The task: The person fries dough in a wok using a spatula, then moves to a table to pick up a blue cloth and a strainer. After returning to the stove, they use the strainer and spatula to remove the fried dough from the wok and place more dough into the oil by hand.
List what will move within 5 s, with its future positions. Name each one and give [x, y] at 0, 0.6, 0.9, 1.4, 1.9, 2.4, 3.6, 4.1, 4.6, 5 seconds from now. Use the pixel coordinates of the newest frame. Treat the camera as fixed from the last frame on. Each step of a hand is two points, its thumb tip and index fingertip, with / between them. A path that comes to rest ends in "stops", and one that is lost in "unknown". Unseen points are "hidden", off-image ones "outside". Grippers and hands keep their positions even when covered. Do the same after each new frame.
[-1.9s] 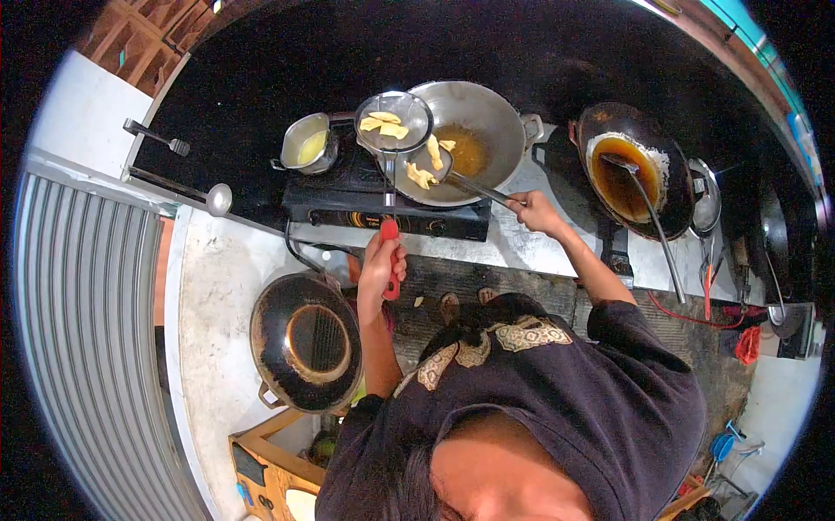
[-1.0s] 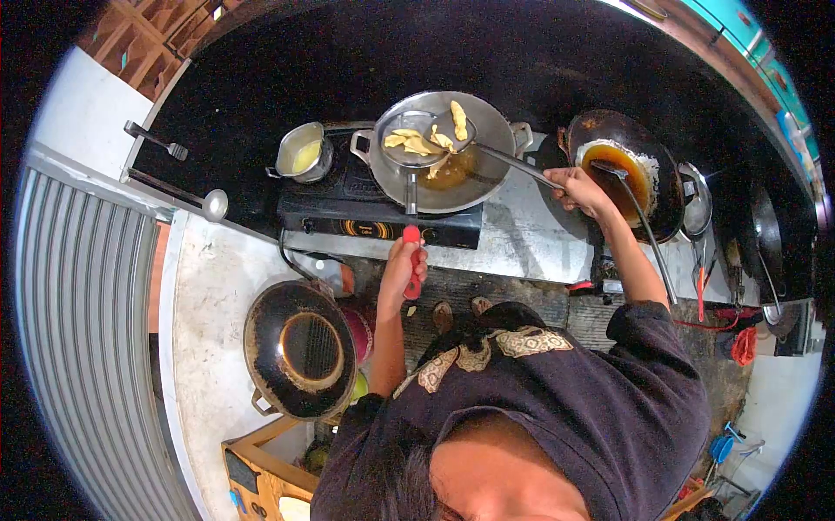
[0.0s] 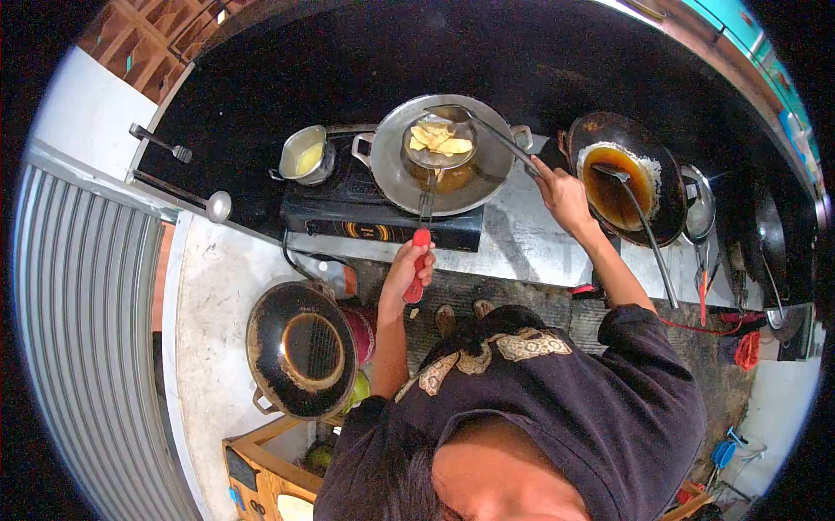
red-handled mesh strainer: [434, 160] [396, 142] [393, 151] [386, 155] [383, 156] [381, 155] [390, 148] [408, 135] [426, 136] [457, 146]
metal spatula with dark handle: [498, 137] [512, 164] [480, 178] [459, 197] [447, 203] [456, 207] [492, 139] [486, 187] [482, 197] [498, 193]
pile of fried dough pieces: [438, 139] [397, 122] [394, 133] [387, 134] [388, 136] [384, 135] [398, 126] [417, 113] [434, 114] [460, 120]
triangular fried dough piece: [439, 158] [439, 158] [437, 165] [410, 179] [403, 182] [396, 179] hidden hidden hidden hidden
left hand: [424, 245]/[432, 245] [391, 233]/[400, 232] [387, 239]/[396, 238] [377, 242]/[387, 241] [373, 241]/[382, 241] [371, 235]/[381, 236] [370, 233]/[381, 233] [375, 226]/[384, 225] [395, 225]/[406, 224] [445, 232]/[448, 229]
right hand: [541, 180]/[538, 157] [537, 179]/[542, 176] [506, 191]/[507, 199] [493, 225]/[495, 215] [483, 236]/[487, 224] [503, 218]/[497, 222] [532, 200]/[534, 174] [518, 235]/[507, 210] [498, 235]/[498, 213] [504, 245]/[505, 207]

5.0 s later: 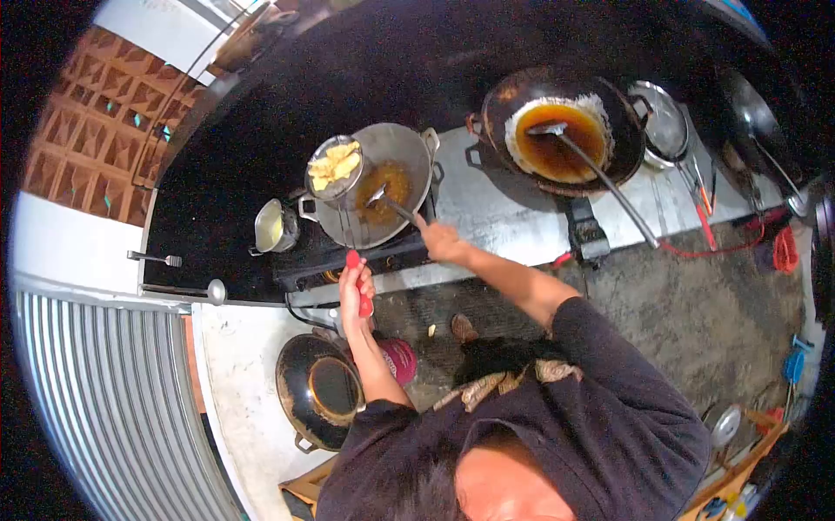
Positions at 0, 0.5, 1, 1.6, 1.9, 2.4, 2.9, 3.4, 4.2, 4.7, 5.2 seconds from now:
red-handled mesh strainer: [338, 189] [344, 182] [369, 160] [658, 79] [706, 91] [688, 110] [669, 123] outside stops
metal spatula with dark handle: [399, 210] [406, 184] [416, 179] [723, 144] [731, 150] [703, 144] [699, 157] [713, 156] hidden hidden hidden
pile of fried dough pieces: [334, 165] [335, 163] [362, 141] [590, 54] [663, 70] [666, 96] [656, 109] [641, 107] stops
left hand: [357, 264]/[362, 259] [362, 262]/[370, 256] [397, 247]/[401, 243] [662, 163]/[658, 161] [715, 159]/[711, 159] [705, 168]/[704, 169] [696, 188]/[687, 195] [727, 202]/[719, 185] [545, 511]/[526, 513] outside outside
right hand: [432, 252]/[421, 217] [426, 201]/[418, 209] [449, 193]/[435, 203] [728, 189]/[714, 189] [725, 178]/[719, 181] [696, 172]/[692, 176] [698, 181]/[692, 187] [713, 198]/[697, 195] [524, 504]/[527, 516] outside [326, 513]/[327, 506]

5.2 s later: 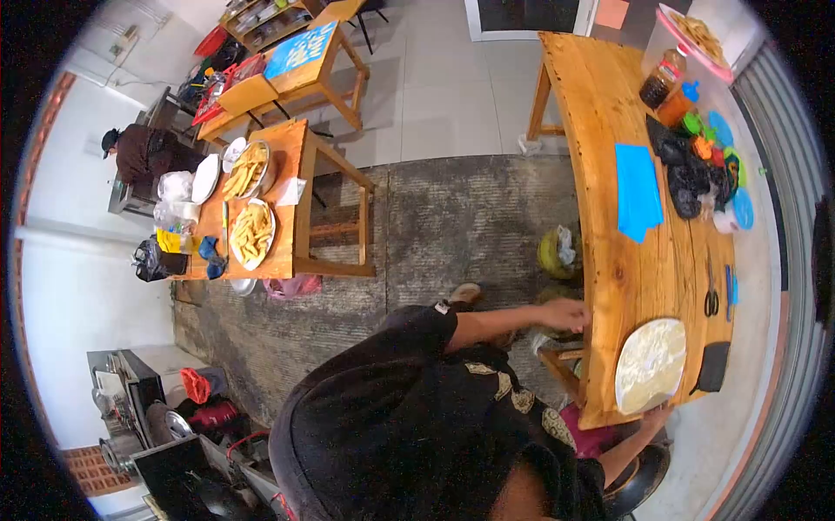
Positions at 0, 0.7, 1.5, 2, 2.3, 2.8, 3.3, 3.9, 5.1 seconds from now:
white plate of raw dough: [650, 366] [647, 346] [648, 358] [668, 345] [683, 327] [678, 311] [671, 295] [657, 235] [689, 282]
raw dough strip: hidden [657, 375] [657, 375] [657, 375] [668, 364] [671, 354] [707, 387] [673, 386] [695, 369]
left hand: [587, 321]/[584, 322] [653, 287]/[649, 311] [640, 327]/[648, 329] [660, 306]/[667, 317] [673, 290]/[684, 303] [665, 276]/[676, 289] [656, 258]/[666, 265] [635, 205]/[643, 207] [678, 243]/[683, 255]
right hand: [667, 404]/[667, 394] [643, 403]/[641, 386] [630, 418]/[622, 409] [668, 379]/[674, 387] [672, 366]/[676, 373] [675, 334]/[677, 340] [718, 393]/[724, 397] [684, 401]/[687, 404] [688, 317]/[706, 318]

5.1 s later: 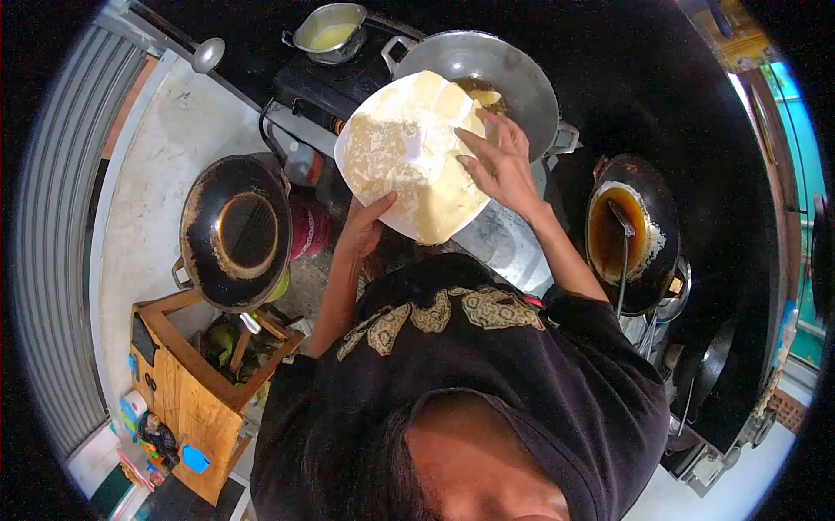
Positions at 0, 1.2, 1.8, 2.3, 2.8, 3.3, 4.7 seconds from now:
white plate of raw dough: [415, 156] [419, 183] [415, 184] [416, 181] [408, 175] [406, 169] [318, 185]
raw dough strip: hidden [449, 173] [440, 173] [453, 189] [471, 159] [506, 110] hidden
raw dough strip: hidden hidden hidden hidden hidden [449, 184] [378, 192]
left hand: [393, 195]/[384, 169] [394, 216]/[381, 191] [392, 217]/[375, 193] [390, 213]/[378, 189] [385, 204]/[377, 185] [387, 197]/[378, 177] [310, 237]/[297, 213]
right hand: [469, 160]/[464, 134] [466, 196]/[451, 183] [460, 193]/[451, 176] [458, 206]/[458, 197] [484, 162]/[483, 152] [527, 93]/[526, 83] [389, 187]/[389, 169]

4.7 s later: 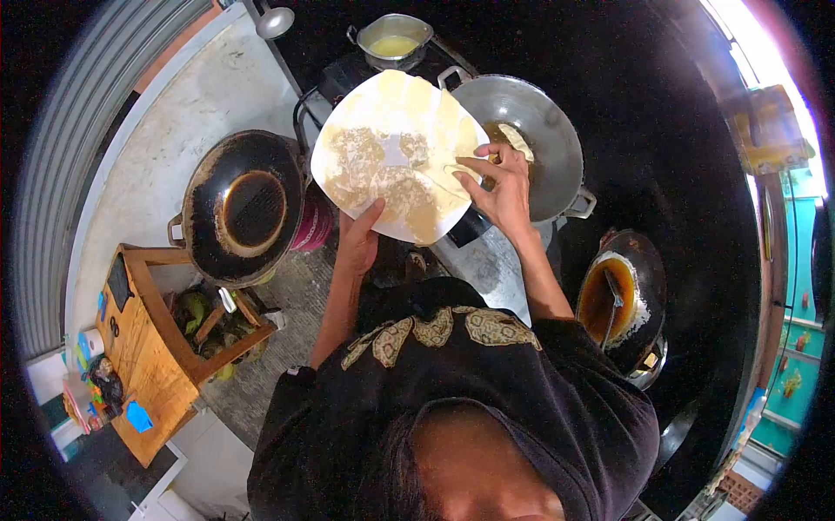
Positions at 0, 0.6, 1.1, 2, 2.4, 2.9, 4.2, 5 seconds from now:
white plate of raw dough: [398, 156] [399, 160] [395, 169] [362, 184] [354, 187] [429, 168] [461, 168] [464, 196]
raw dough strip: [450, 180] [445, 175] [445, 175] [517, 125] [505, 133] hidden hidden hidden
raw dough strip: hidden hidden hidden hidden hidden hidden [400, 160] [422, 177]
left hand: [379, 201]/[366, 178] [380, 201]/[368, 177] [376, 203]/[364, 185] [337, 221]/[330, 206] [329, 224]/[326, 209] [397, 202]/[394, 185] [419, 205]/[421, 179] [399, 185]/[429, 185]
right hand: [465, 177]/[469, 161] [470, 175]/[473, 175] [434, 176]/[450, 157] [519, 118]/[522, 109] [510, 72]/[508, 68] [509, 150]/[516, 133] [547, 168]/[534, 160] [434, 168]/[434, 147]

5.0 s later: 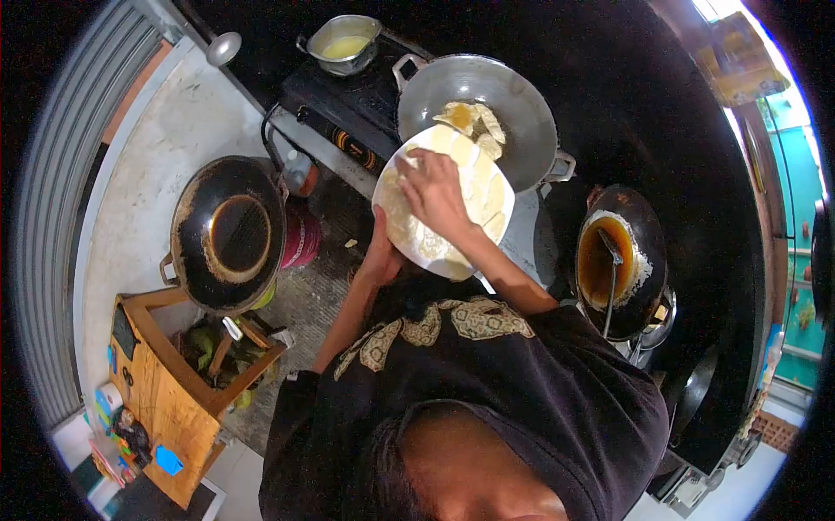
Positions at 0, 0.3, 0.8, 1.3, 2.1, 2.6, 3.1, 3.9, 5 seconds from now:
white plate of raw dough: [444, 202] [436, 209] [402, 194] [398, 186] [404, 190] [411, 194] [410, 193] [405, 205] [419, 226]
raw dough strip: [395, 195] [396, 199] [447, 180] [451, 134] hidden hidden hidden hidden hidden
raw dough strip: hidden hidden hidden hidden hidden hidden [403, 215] [403, 225] [420, 208]
left hand: [375, 205]/[406, 195] [372, 211]/[400, 207] [339, 210]/[369, 195] [329, 202]/[362, 186] [340, 210]/[373, 194] [390, 235]/[387, 210] [388, 237]/[385, 210] [389, 247]/[386, 219] [396, 259]/[395, 237]
right hand: [407, 183]/[403, 161] [399, 185]/[402, 174] [437, 175]/[441, 168] [477, 120]/[475, 108] [403, 255]/[390, 248] [423, 191]/[403, 172] [414, 209]/[401, 195] [418, 227]/[411, 215] [429, 211]/[429, 208]

